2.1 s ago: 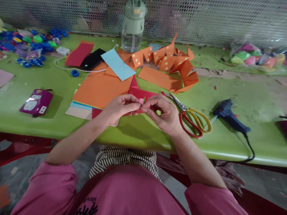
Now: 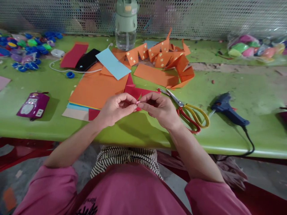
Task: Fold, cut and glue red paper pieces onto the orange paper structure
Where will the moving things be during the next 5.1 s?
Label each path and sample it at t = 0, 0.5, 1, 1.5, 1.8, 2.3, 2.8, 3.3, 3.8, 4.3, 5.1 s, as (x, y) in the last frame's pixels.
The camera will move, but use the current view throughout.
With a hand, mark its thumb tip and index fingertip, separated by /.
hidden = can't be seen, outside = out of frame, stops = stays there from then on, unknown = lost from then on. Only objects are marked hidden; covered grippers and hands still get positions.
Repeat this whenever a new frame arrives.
left hand: (138, 106)/(136, 105) (134, 106)/(134, 105) (140, 106)/(138, 104) (139, 104)/(136, 106) (138, 106)/(135, 108) (137, 99)/(135, 102) (136, 106)/(132, 108) (136, 105)/(133, 105) stops
right hand: (136, 104)/(139, 103) (136, 105)/(139, 104) (139, 101)/(142, 102) (140, 100)/(139, 100) (135, 104)/(139, 105) (139, 100)/(140, 104) (139, 105)/(135, 104) stops

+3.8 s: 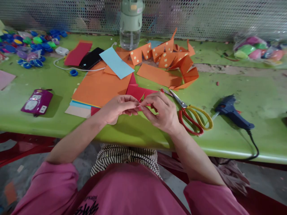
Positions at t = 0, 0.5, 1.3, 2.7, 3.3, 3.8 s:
right hand: (142, 105)/(140, 105) (141, 107)/(137, 106) (140, 106)/(138, 105) (138, 105)/(141, 104) (143, 99)/(142, 102) (138, 103)/(141, 103)

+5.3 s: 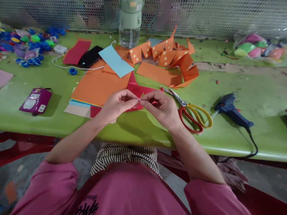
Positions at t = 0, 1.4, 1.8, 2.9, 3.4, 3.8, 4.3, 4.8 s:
small pinkish-red paper piece: (139, 100) (140, 102) (136, 95) (135, 92) (136, 93) (136, 93) (139, 95) (137, 96)
red and yellow handled scissors: (187, 109) (187, 110) (201, 102) (156, 134) (156, 133) (156, 134) (152, 133) (153, 119)
left hand: (141, 101)/(137, 101) (142, 103)/(136, 102) (135, 94)/(133, 96) (134, 91)/(134, 94) (134, 92)/(133, 95) (135, 92)/(134, 95) (138, 95)/(136, 98) (138, 94)/(136, 98)
right hand: (139, 100)/(140, 101) (192, 118)/(192, 109) (196, 118)/(203, 106) (179, 157)/(147, 141) (181, 158)/(147, 140) (183, 160)/(148, 142) (176, 158)/(147, 148) unknown

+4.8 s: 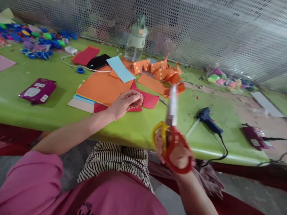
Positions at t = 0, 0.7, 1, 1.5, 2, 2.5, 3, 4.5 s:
small pinkish-red paper piece: (141, 97) (148, 109) (146, 112) (149, 108) (149, 101) (143, 92) (143, 94) (146, 99)
red and yellow handled scissors: (155, 116) (157, 100) (152, 104) (165, 97) (169, 98) (159, 121) (158, 124) (172, 123)
left hand: (143, 95)/(140, 98) (147, 110)/(145, 112) (143, 114)/(143, 113) (150, 108)/(146, 107) (150, 103)/(145, 102) (143, 92)/(140, 95) (144, 93)/(140, 95) (146, 99)/(143, 99)

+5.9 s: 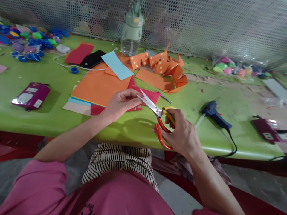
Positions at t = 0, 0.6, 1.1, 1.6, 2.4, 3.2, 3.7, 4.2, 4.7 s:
small pinkish-red paper piece: (140, 98) (140, 97) (144, 98) (147, 103) (146, 100) (145, 107) (144, 107) (147, 102) (142, 96)
red and yellow handled scissors: (162, 116) (162, 117) (175, 114) (166, 93) (171, 89) (165, 96) (160, 99) (170, 96) (154, 106)
left hand: (144, 99)/(142, 98) (146, 99)/(141, 100) (143, 97)/(142, 98) (148, 101)/(143, 101) (150, 103)/(142, 102) (146, 108)/(142, 107) (145, 108)/(142, 107) (147, 105)/(144, 104) (142, 95)/(139, 97)
right hand: (153, 122)/(164, 114) (153, 122)/(163, 115) (159, 121)/(172, 117) (146, 107)/(162, 100) (147, 98)/(155, 98) (145, 107)/(158, 103) (142, 109)/(155, 105) (147, 103)/(160, 101) (141, 118)/(154, 105)

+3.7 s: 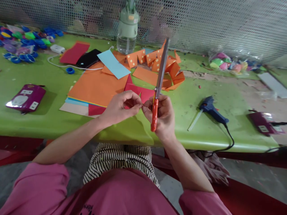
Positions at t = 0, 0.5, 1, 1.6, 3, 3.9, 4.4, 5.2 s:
small pinkish-red paper piece: (142, 105) (144, 100) (139, 94) (136, 92) (138, 91) (139, 93) (140, 94) (143, 105)
red and yellow handled scissors: (157, 97) (167, 93) (152, 104) (152, 112) (151, 113) (151, 114) (173, 110) (191, 99)
left hand: (143, 106)/(139, 105) (145, 103)/(141, 102) (139, 93)/(137, 95) (139, 92)/(135, 93) (139, 91)/(135, 93) (139, 93)/(136, 94) (141, 93)/(137, 95) (147, 105)/(142, 105)
right hand: (139, 107)/(152, 102) (144, 100)/(157, 98) (139, 116)/(152, 103) (142, 119)/(154, 111) (140, 121)/(153, 114) (141, 121)/(154, 115) (163, 116)/(176, 112) (173, 102)/(173, 101)

